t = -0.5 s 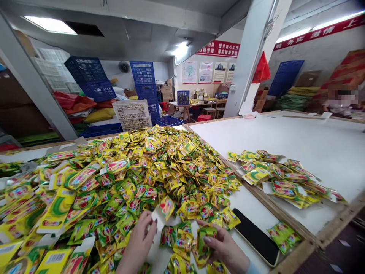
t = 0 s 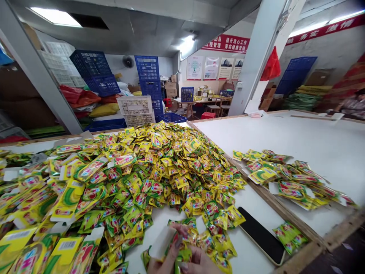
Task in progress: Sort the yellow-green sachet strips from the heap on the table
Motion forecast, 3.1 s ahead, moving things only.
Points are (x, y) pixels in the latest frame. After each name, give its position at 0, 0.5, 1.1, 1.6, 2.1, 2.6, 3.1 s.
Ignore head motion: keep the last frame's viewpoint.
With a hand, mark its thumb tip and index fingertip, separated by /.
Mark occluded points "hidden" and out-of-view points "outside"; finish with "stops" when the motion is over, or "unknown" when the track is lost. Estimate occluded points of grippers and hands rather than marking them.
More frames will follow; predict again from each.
yellow-green candy carton: (169, 247) (180, 263) outside outside (236, 235) (279, 194) (279, 194)
bunch of yellow-green sachets: (184, 255) (185, 238) hidden hidden hidden hidden hidden
left hand: (169, 243)/(174, 227) outside/(191, 251) unknown
right hand: (186, 262)/(180, 253) (180, 250)/(186, 242) outside outside unknown

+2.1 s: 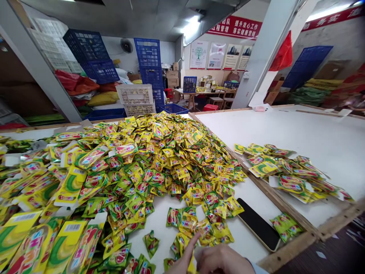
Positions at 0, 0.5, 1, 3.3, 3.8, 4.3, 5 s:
yellow-green candy carton: (240, 225) (287, 187) (287, 187) (287, 187) hidden hidden hidden
yellow-green candy carton: (89, 241) (89, 241) (89, 241) (191, 266) (283, 190) stops
bunch of yellow-green sachets: hidden hidden hidden hidden (183, 234) (168, 236) (177, 231)

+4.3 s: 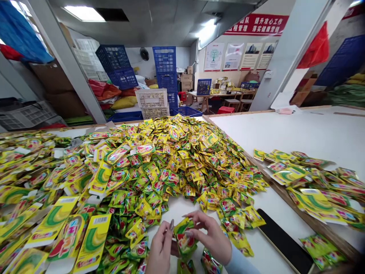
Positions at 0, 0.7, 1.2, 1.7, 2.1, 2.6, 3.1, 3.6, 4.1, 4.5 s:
yellow-green candy carton: hidden hidden (174, 246) (176, 239) (190, 243) (198, 260) (203, 272) (201, 268) (290, 176) (290, 176)
bunch of yellow-green sachets: (185, 236) (194, 233) (195, 244) (204, 234) (200, 231) hidden hidden hidden hidden hidden
bunch of yellow-green sachets: hidden hidden hidden hidden hidden hidden hidden hidden (138, 228) (149, 228)
right hand: (190, 228)/(198, 229) (191, 225)/(194, 221) (192, 245)/(188, 235) (206, 230)/(204, 228) (197, 235)/(196, 234) (213, 258)/(199, 257) (210, 273)/(200, 271) (207, 273)/outside (237, 198)/(236, 193) (188, 224)/(191, 221)

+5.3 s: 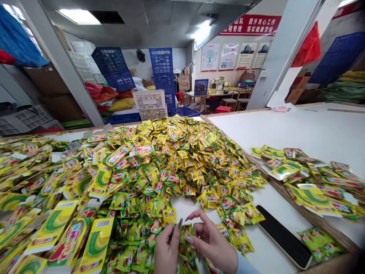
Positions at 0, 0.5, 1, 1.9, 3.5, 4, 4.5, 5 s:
yellow-green candy carton: (96, 244) (96, 244) (96, 244) (179, 244) (211, 252) hidden hidden hidden
bunch of yellow-green sachets: (186, 234) (183, 226) (188, 228) (199, 234) hidden hidden hidden hidden
bunch of yellow-green sachets: hidden hidden hidden hidden hidden (164, 235) (164, 244) (173, 253)
left hand: (181, 225)/(182, 237) (182, 224)/(180, 216) (137, 229)/(128, 215) (177, 252)/(170, 212) unknown
right hand: (187, 237)/(189, 223) (185, 226)/(191, 231) unknown

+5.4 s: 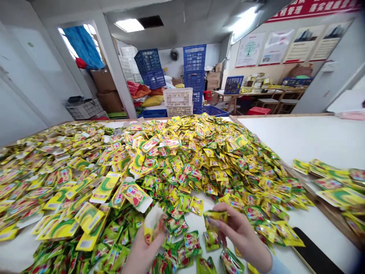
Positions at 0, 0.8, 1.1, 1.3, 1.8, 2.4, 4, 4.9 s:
yellow-green candy carton: (153, 226) (208, 257) (222, 265) (284, 230) outside stops
yellow-green candy carton: (137, 197) (137, 197) (137, 197) (137, 197) (137, 197) (137, 197) (204, 236) (223, 260)
bunch of yellow-green sachets: hidden (199, 206) (199, 206) (199, 206) (199, 206) (189, 209) (216, 228) hidden
left hand: (161, 230)/(157, 215) outside/(213, 252) outside/(231, 249) (218, 240)/(215, 217) (184, 202)/(182, 198) unknown
right hand: (212, 222)/(211, 217) (215, 251)/(212, 257) outside (299, 228)/(294, 232) (206, 204)/(208, 197) (191, 211)/(197, 205) (217, 244)/(205, 226) (228, 270)/outside

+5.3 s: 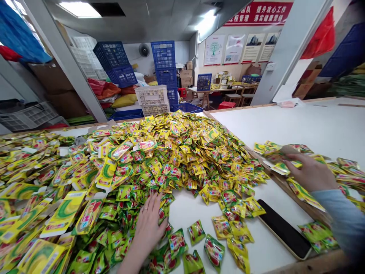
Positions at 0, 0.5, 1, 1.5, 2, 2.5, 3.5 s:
yellow-green candy carton: (88, 215) (88, 215) (90, 209) (133, 222) (185, 243) (188, 249) hidden
bunch of yellow-green sachets: (164, 212) (168, 219) (198, 217) (203, 212) (196, 211) (193, 232) hidden
left hand: (165, 217)/(163, 196) (161, 213)/(163, 201) (104, 204)/(89, 202) (132, 213)/(132, 209) (194, 246)/(197, 230) (205, 267)/(201, 241) (165, 211)/(171, 203)
right hand: (281, 159)/(281, 158) (191, 217)/(189, 192) (195, 221)/(193, 217) (201, 210)/(203, 210) (196, 212)/(197, 208) (200, 239)/(191, 234) (237, 176)/(235, 171)

